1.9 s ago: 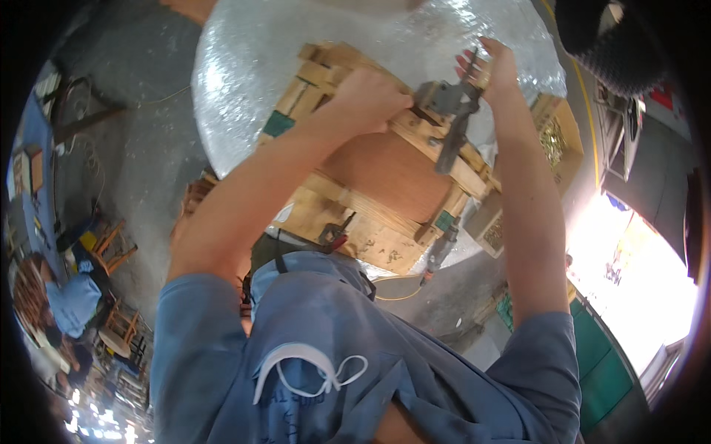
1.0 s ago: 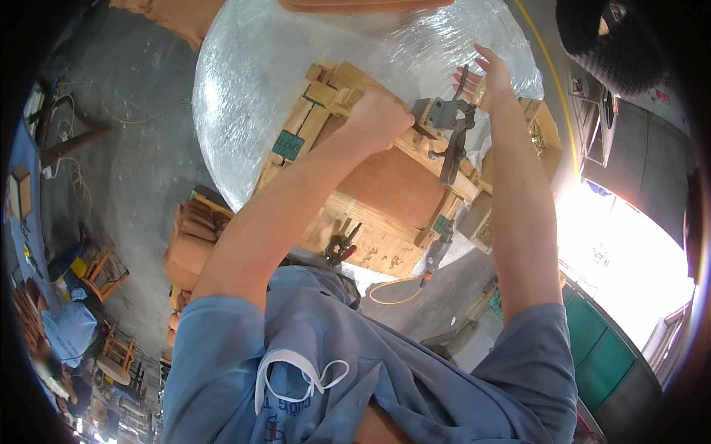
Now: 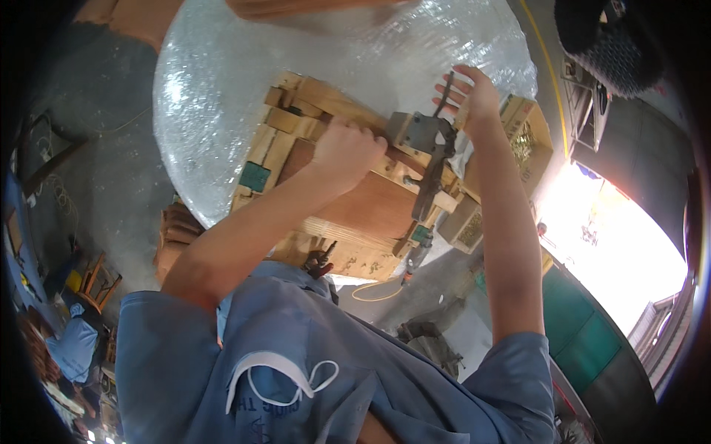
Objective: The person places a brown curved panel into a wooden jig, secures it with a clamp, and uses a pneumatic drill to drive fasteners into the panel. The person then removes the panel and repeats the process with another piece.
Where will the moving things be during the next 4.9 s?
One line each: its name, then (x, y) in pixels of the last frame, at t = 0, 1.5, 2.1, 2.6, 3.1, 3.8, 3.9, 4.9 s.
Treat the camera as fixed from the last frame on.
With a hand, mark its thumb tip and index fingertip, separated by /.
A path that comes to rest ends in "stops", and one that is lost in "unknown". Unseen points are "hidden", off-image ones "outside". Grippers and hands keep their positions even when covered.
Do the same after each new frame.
metal toggle clamp with yellow handle: (443, 133) (443, 135) (433, 148) stops
left hand: (359, 164)/(366, 149) (357, 165)/(365, 147) (362, 160)/(372, 137) (252, 104)/(243, 108) (235, 121)/(226, 127) (245, 125)/(234, 122) (245, 127)/(233, 124) (253, 109)/(238, 108)
right hand: (462, 65)/(454, 69) (447, 72)/(442, 76) (472, 86)/(470, 86) (431, 203)/(433, 202) (428, 209)/(423, 212) (432, 209)/(424, 209) (430, 211)/(422, 212) (487, 182)/(503, 183)

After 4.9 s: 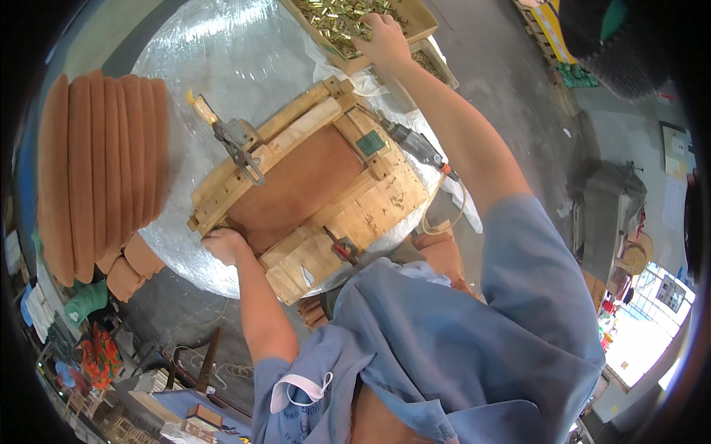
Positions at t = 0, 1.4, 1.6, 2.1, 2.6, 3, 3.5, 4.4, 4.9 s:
small brass brackets: hidden (363, 22) (371, 33) (371, 99) (370, 94) (386, 112) (387, 96) (390, 140) (388, 146)
right hand: (354, 43)/(365, 21) (357, 21)/(357, 24) (368, 33)/(366, 43) (374, 97)/(372, 99) (382, 97)/(375, 87) (390, 95)/(381, 91) (401, 84)/(392, 82) (393, 142)/(392, 138) (393, 147)/(396, 143)

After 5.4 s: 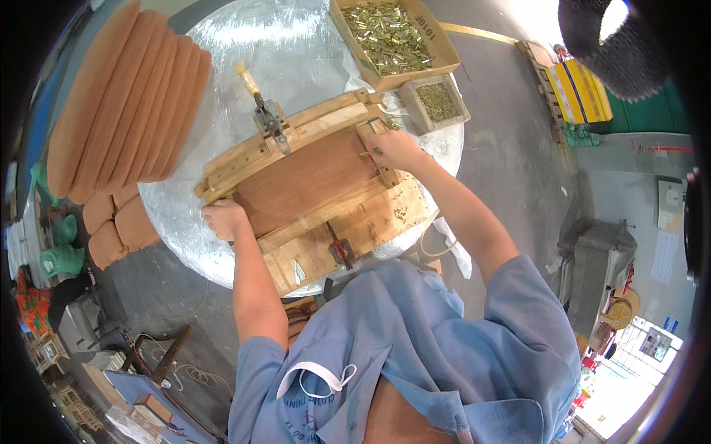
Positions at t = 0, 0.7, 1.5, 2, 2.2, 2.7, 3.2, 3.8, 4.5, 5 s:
small brass brackets: (366, 153) (357, 137) (354, 135) (357, 135) (359, 132) (357, 134) (310, 179) (308, 175) (248, 194) (248, 194)
left hand: (218, 203)/(211, 211) (217, 205)/(211, 212) (217, 205)/(211, 212) (216, 205)/(210, 212) (216, 205)/(210, 212) (216, 205)/(211, 212) (222, 202)/(214, 212) (226, 197)/(219, 200) (233, 198)/(226, 201) (233, 198)/(225, 201)
right hand: (375, 152)/(375, 149) (359, 147)/(366, 142) (361, 143)/(362, 139) (364, 142)/(361, 139) (365, 142)/(364, 138) (364, 142)/(363, 135) (310, 190)/(300, 174) (316, 180)/(315, 174) (253, 195)/(253, 189) (250, 196)/(253, 192)

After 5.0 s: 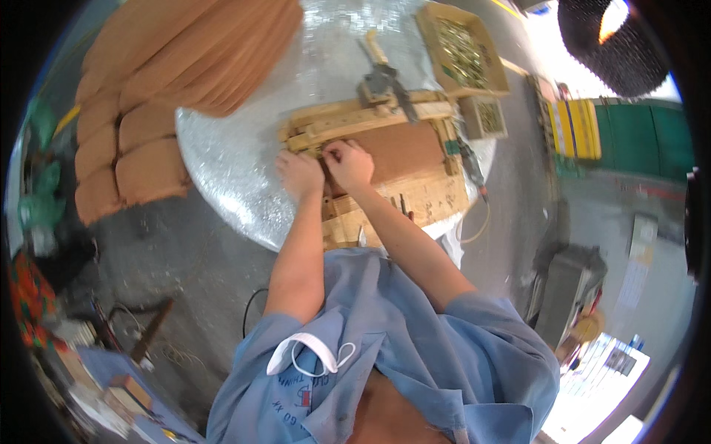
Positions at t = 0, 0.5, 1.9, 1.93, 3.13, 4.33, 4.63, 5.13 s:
handful of small screws: (444, 202) (444, 202) (439, 203) (439, 202) (443, 193) (433, 158) (419, 166) (426, 193)
left hand: (299, 154)/(286, 156) (287, 153)/(275, 154) (432, 209)/(428, 210) (431, 207)/(427, 208) (424, 166)/(446, 171) (414, 135)/(424, 119) (399, 137)/(414, 139) (423, 166)/(429, 173)
right hand: (326, 155)/(328, 152) (417, 200)/(420, 194) (437, 205)/(440, 203) (437, 204)/(440, 202) (459, 193)/(456, 188) (447, 187)/(442, 188) (446, 188)/(441, 189) (451, 184)/(450, 180)

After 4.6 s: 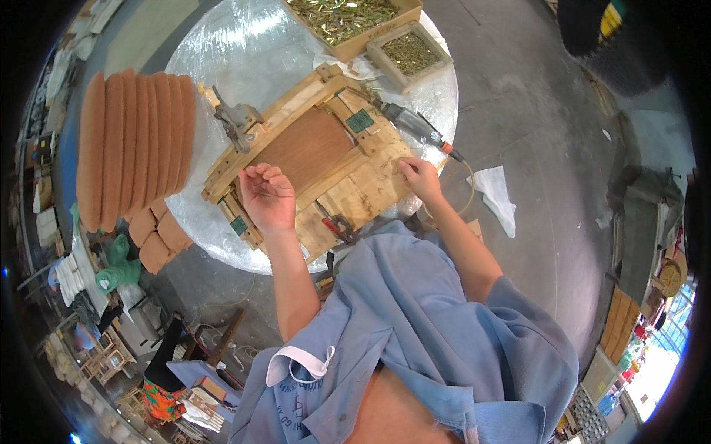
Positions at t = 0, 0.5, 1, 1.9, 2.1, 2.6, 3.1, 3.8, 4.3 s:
grey pneumatic drill: (414, 125) (414, 125) (414, 125) (428, 115) (453, 112) (481, 127) (484, 130) (496, 124) (507, 140)
handful of small screws: (268, 192) (338, 193) (347, 200) (330, 207) (333, 195) (349, 165) (354, 172) (361, 176) hidden
left hand: (241, 174)/(246, 172) (324, 165)/(338, 168) (328, 174)/(345, 173) (309, 190)/(327, 181) (311, 179)/(334, 166) (316, 144)/(361, 125) (342, 154)/(364, 151) (351, 157)/(365, 151) (359, 167)/(366, 161)
right hand: (401, 163)/(399, 165) (363, 173)/(364, 167) (425, 125)/(413, 137) (440, 105)/(429, 113) (468, 101)/(462, 103) (483, 114)/(501, 83) (489, 116)/(509, 86) (494, 111)/(513, 86) (502, 127)/(520, 99)

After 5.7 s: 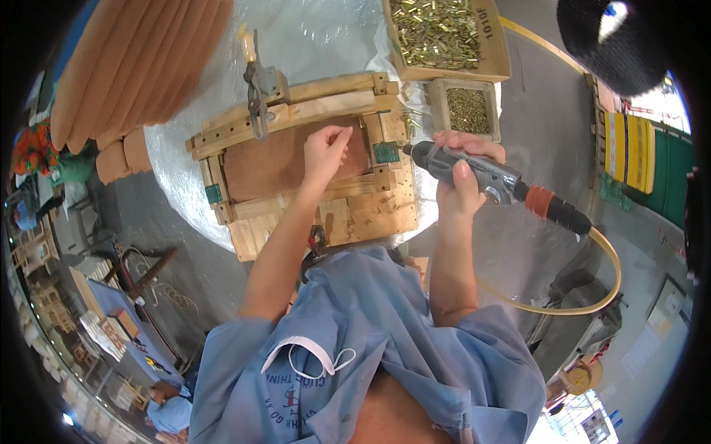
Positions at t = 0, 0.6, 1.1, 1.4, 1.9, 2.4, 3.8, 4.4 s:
grey pneumatic drill: (475, 173) (454, 128) (455, 130) (452, 129) (454, 131) (455, 127) (439, 122) (420, 117)
left hand: (349, 131)/(349, 134) (356, 131)/(357, 128) (349, 128)/(355, 128) (351, 132)/(355, 131) (354, 136)/(356, 132) (358, 149)/(359, 147) (366, 147)/(365, 131) (372, 148)/(367, 130)
right hand: (457, 166)/(473, 146) (457, 117)/(463, 103) (469, 118)/(470, 107) (467, 118)/(468, 108) (471, 120)/(470, 111) (466, 115)/(466, 104) (424, 108)/(437, 92) (386, 103)/(412, 88)

